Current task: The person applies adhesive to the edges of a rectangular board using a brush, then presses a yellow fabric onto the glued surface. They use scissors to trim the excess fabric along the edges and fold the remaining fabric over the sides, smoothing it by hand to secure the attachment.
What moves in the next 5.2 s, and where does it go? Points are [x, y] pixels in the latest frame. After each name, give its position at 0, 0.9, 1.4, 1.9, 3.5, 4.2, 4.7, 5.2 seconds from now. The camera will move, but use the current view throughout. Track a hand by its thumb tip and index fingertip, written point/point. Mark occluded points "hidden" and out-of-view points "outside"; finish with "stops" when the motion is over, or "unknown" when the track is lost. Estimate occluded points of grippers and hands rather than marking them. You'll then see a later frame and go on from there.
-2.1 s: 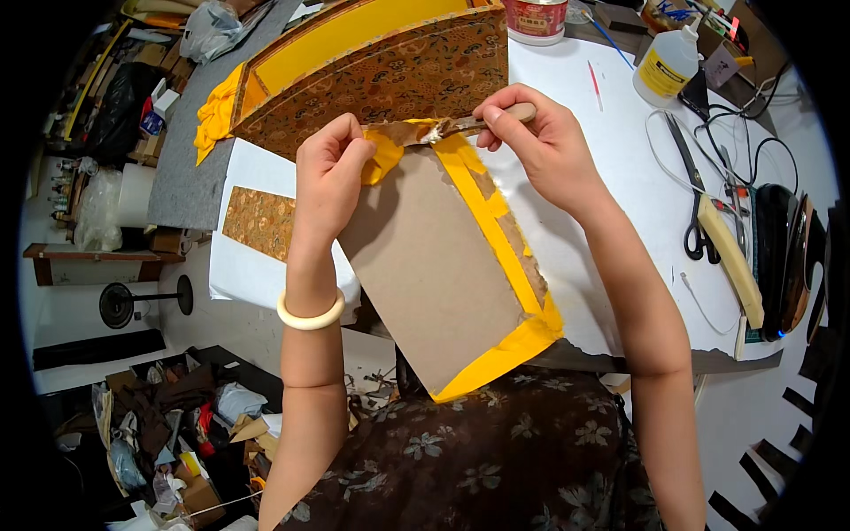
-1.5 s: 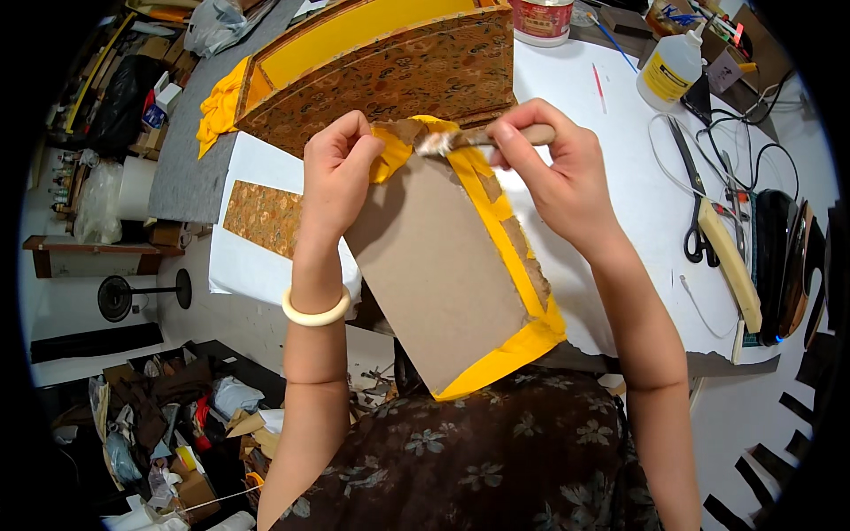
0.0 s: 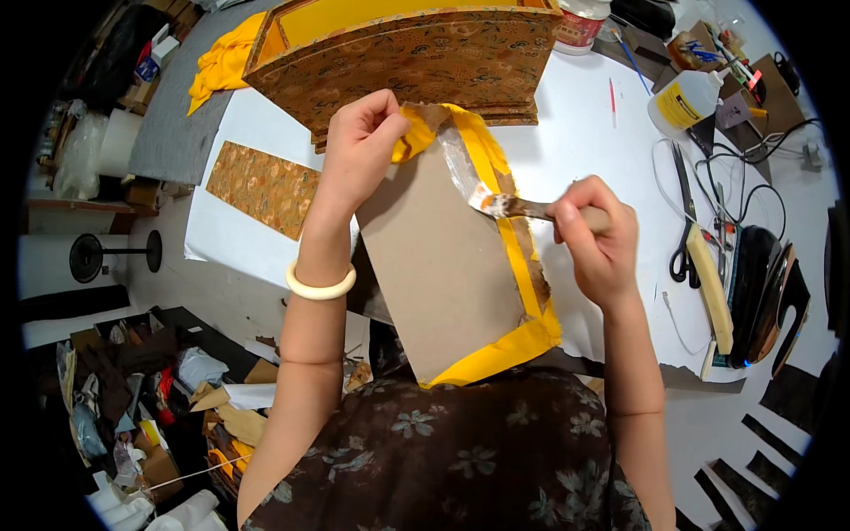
wooden-handled glue brush: [534, 210] [500, 183] [522, 189] [534, 253] [606, 185] [510, 208] [495, 171] [582, 245]
left hand: [403, 120]/[388, 134] [399, 121]/[385, 135] [404, 118]/[392, 130] [401, 123]/[387, 135] [388, 118]/[374, 131] [386, 117]/[370, 131] [383, 115]/[372, 130] [376, 116]/[364, 132]
right hand: [550, 210]/[549, 202] [517, 200]/[509, 182] [528, 193]/[528, 185] [542, 252]/[544, 252] [658, 155]/[644, 149] [511, 209]/[532, 214] [500, 186]/[518, 195] [614, 253]/[618, 255]

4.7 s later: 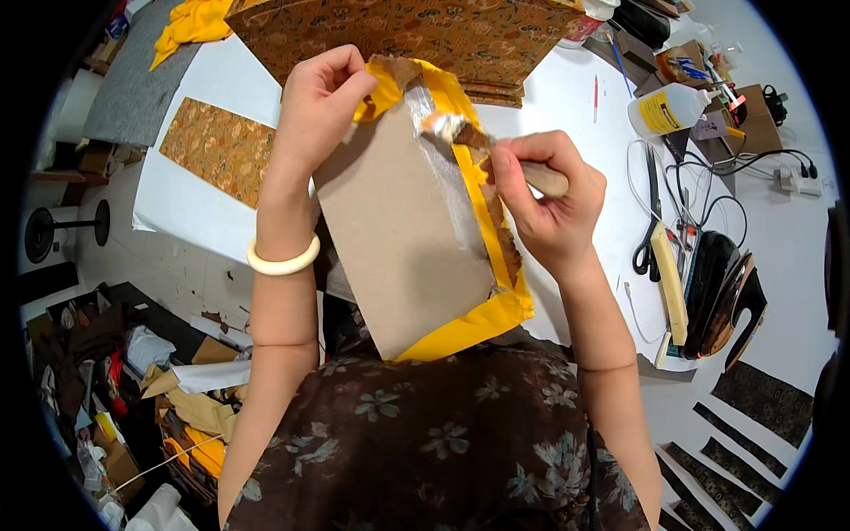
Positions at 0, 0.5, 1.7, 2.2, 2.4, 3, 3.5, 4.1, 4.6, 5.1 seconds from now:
cardboard panel covered in yellow fabric: [418, 212] [416, 217] [378, 201] [351, 222] [350, 226] [339, 231] [357, 227] [341, 232] [342, 231] [345, 217]
wooden-handled glue brush: [491, 149] [570, 233] [551, 156] [526, 166] [531, 167] [453, 301] [468, 262] [452, 223] [473, 233] [555, 193]
left hand: [370, 77]/[356, 90] [363, 77]/[348, 92] [426, 279]/[409, 249] [414, 358]/[408, 324] [411, 362]/[406, 343] [418, 365]/[439, 358] [398, 354]/[423, 346] [373, 346]/[356, 335] [356, 327]/[260, 325] [359, 323]/[265, 315]
right hand: [495, 165]/[512, 176] [602, 244]/[604, 247] [560, 196]/[536, 235] [549, 202]/[522, 190] [563, 211]/[541, 191] [525, 324]/[538, 284] [495, 238]/[518, 260] [476, 202]/[486, 213] [499, 209]/[507, 220] [594, 181]/[595, 190]

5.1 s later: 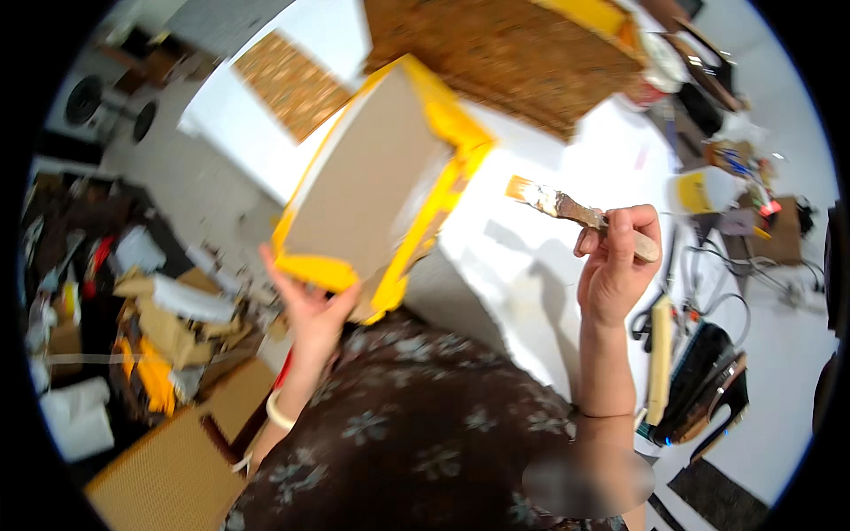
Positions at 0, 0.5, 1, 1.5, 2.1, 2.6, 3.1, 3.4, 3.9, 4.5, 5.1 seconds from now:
cardboard panel covered in yellow fabric: [379, 186] [363, 182] [462, 194] [507, 209] [511, 216] [511, 225] [508, 228] [504, 231] [513, 217] [506, 216] [506, 222]
wooden-handled glue brush: [579, 214] [703, 62] [699, 64] [553, 289] [498, 315] [501, 315] [511, 310] [513, 304] [506, 309] [562, 292] [557, 287]
left hand: [354, 288]/[268, 248] [308, 286]/[253, 233] [339, 280]/[310, 186] [414, 253]/[385, 164] [416, 261]/[389, 174] [423, 285]/[392, 176] [435, 274]/[396, 179] [432, 263]/[395, 169] [420, 251]/[391, 174] stops
right hand: [617, 212]/[616, 223] [713, 50]/[711, 65] [700, 58]/[703, 71] [579, 296]/[599, 299] [499, 327]/[521, 325] [499, 321]/[520, 319] [512, 318]/[534, 316] [519, 309]/[539, 307] [505, 321]/[525, 320] [566, 300]/[582, 307] [569, 296]/[580, 301]

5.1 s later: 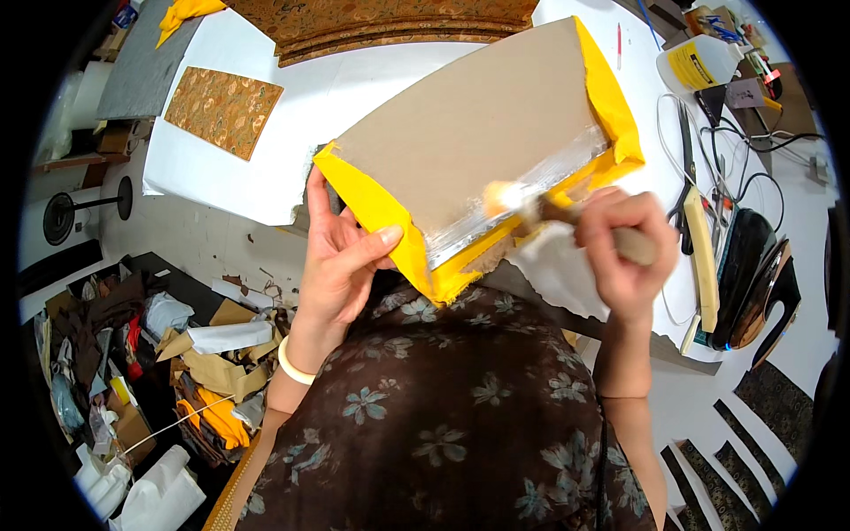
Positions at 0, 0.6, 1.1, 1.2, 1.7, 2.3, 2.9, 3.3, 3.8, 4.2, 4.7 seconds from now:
wooden-handled glue brush: [564, 216] [521, 285] [543, 263] [558, 276] [587, 262] [576, 235] [613, 206] [566, 258] [503, 280] [504, 276] [498, 264]
right hand: [582, 224]/[596, 228] [531, 285]/[546, 302] [558, 269]/[567, 288] [571, 270]/[581, 290] [584, 257]/[594, 264] [594, 242]/[600, 255] [626, 211]/[628, 230] [571, 263]/[580, 275] [525, 289]/[537, 308] [504, 286]/[527, 298] [502, 282]/[520, 282]

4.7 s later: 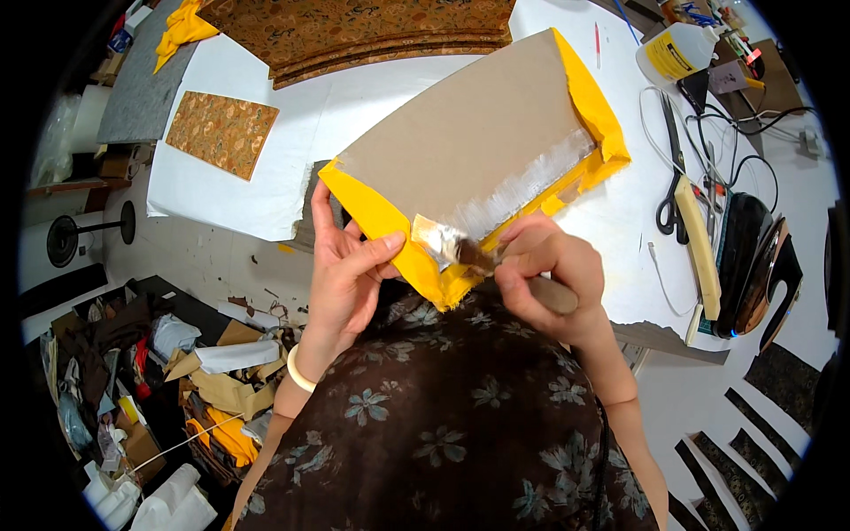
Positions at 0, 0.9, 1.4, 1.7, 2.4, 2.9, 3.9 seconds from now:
cardboard panel covered in yellow fabric: [478, 165] [473, 166] [474, 166] [471, 161] [438, 137] stops
wooden-handled glue brush: [489, 263] [597, 159] [599, 166] [687, 159] outside stops
left hand: [401, 234]/[342, 170] [398, 236]/[336, 177] [399, 238]/[335, 179] [382, 235]/[329, 173] [337, 196]/[302, 115] [352, 174]/[309, 111] [365, 192]/[324, 130]
right hand: [494, 280]/[511, 278] [606, 164]/[610, 188] [612, 178]/[614, 203] [703, 161]/[701, 173] [572, 61]/[564, 34] [536, 133]/[562, 76] [520, 165]/[574, 86]

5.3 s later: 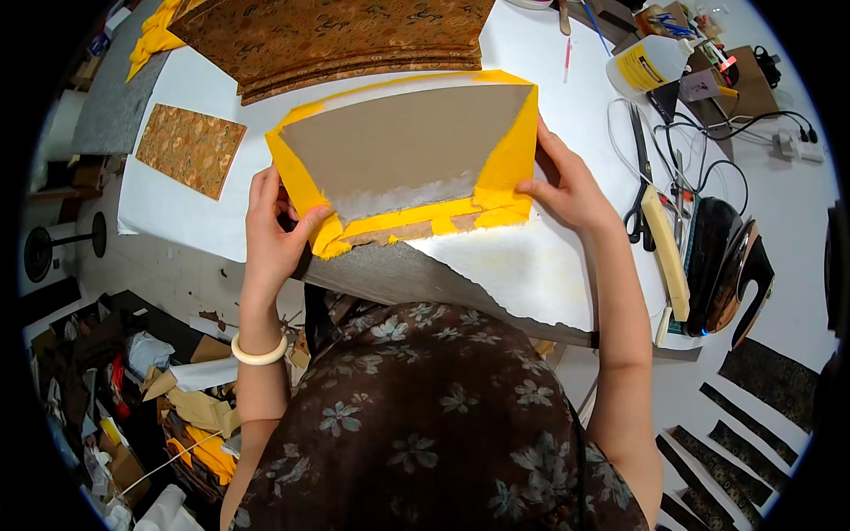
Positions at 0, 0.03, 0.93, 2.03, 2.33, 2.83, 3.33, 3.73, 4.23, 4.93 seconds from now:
cardboard panel covered in yellow fabric: [405, 159] [406, 159] [407, 158] [408, 156] [411, 156] [411, 156] [465, 118] [566, 129] [571, 137] [481, 142]
left hand: [328, 207]/[296, 158] [329, 207]/[296, 158] [332, 217]/[298, 158] [293, 202]/[278, 157] [273, 231]/[281, 219] [281, 146]/[253, 97] [340, 142]/[327, 100] unknown
right hand: [518, 186]/[531, 107] [518, 187]/[531, 107] [495, 178]/[527, 113] [512, 166]/[545, 102] [533, 175]/[531, 173] [551, 170]/[546, 174] [596, 94]/[612, 60] outside [586, 41]/outside [594, 209]/[605, 132]

